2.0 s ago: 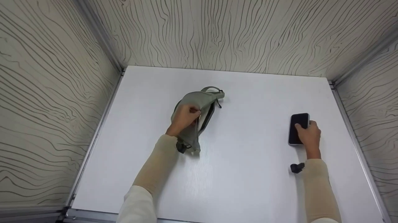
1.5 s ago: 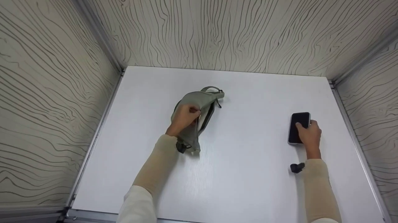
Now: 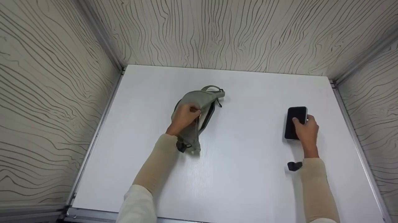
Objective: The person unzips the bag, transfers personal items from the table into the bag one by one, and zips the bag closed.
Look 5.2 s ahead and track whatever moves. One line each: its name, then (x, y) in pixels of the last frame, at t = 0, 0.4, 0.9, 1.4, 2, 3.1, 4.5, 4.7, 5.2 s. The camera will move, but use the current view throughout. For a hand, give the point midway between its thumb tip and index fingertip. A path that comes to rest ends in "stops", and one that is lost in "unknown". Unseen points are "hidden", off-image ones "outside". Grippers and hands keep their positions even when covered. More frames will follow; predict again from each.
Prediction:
black smartphone: (296, 123) (296, 122) (294, 120) (292, 119) (290, 117) (283, 114) (278, 113) (276, 113) (273, 112)
right hand: (306, 121) (305, 121) (304, 119) (302, 118) (300, 115) (293, 112) (287, 111) (285, 111) (281, 111)

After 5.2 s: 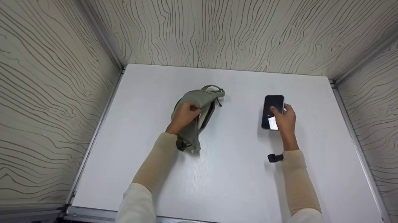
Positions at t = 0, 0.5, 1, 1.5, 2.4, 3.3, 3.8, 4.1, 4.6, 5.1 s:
black smartphone: (272, 112) (268, 112) (264, 111) (261, 110) (255, 110) (249, 110) (244, 110) (241, 110) (236, 111) (232, 113)
right hand: (281, 111) (276, 111) (272, 109) (268, 109) (263, 109) (256, 109) (251, 109) (248, 109) (243, 110) (239, 112)

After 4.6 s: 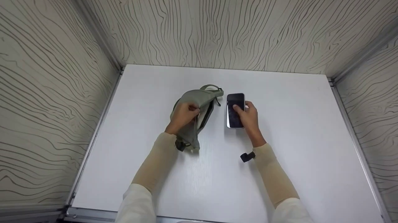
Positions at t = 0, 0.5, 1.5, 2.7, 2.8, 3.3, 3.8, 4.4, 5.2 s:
black smartphone: (235, 110) (231, 112) (223, 116) (216, 119) (216, 119) (213, 119) (212, 118) (210, 118) (206, 117)
right hand: (242, 109) (238, 111) (230, 115) (222, 118) (221, 118) (219, 118) (217, 118) (215, 117) (213, 115)

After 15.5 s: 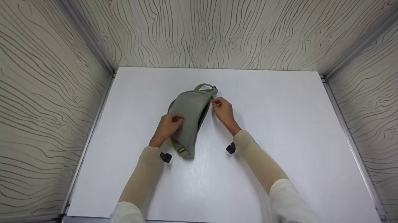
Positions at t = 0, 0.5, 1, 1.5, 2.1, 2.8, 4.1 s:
olive green waist bag: (190, 118) (188, 119) (187, 119) (187, 120) (189, 118) (196, 112) (210, 107)
left hand: (189, 125) (178, 127) (173, 132) (176, 136) (176, 134) (180, 121) (190, 109)
right hand: (217, 108) (218, 98) (215, 97) (215, 99) (219, 101) (230, 104) (246, 117)

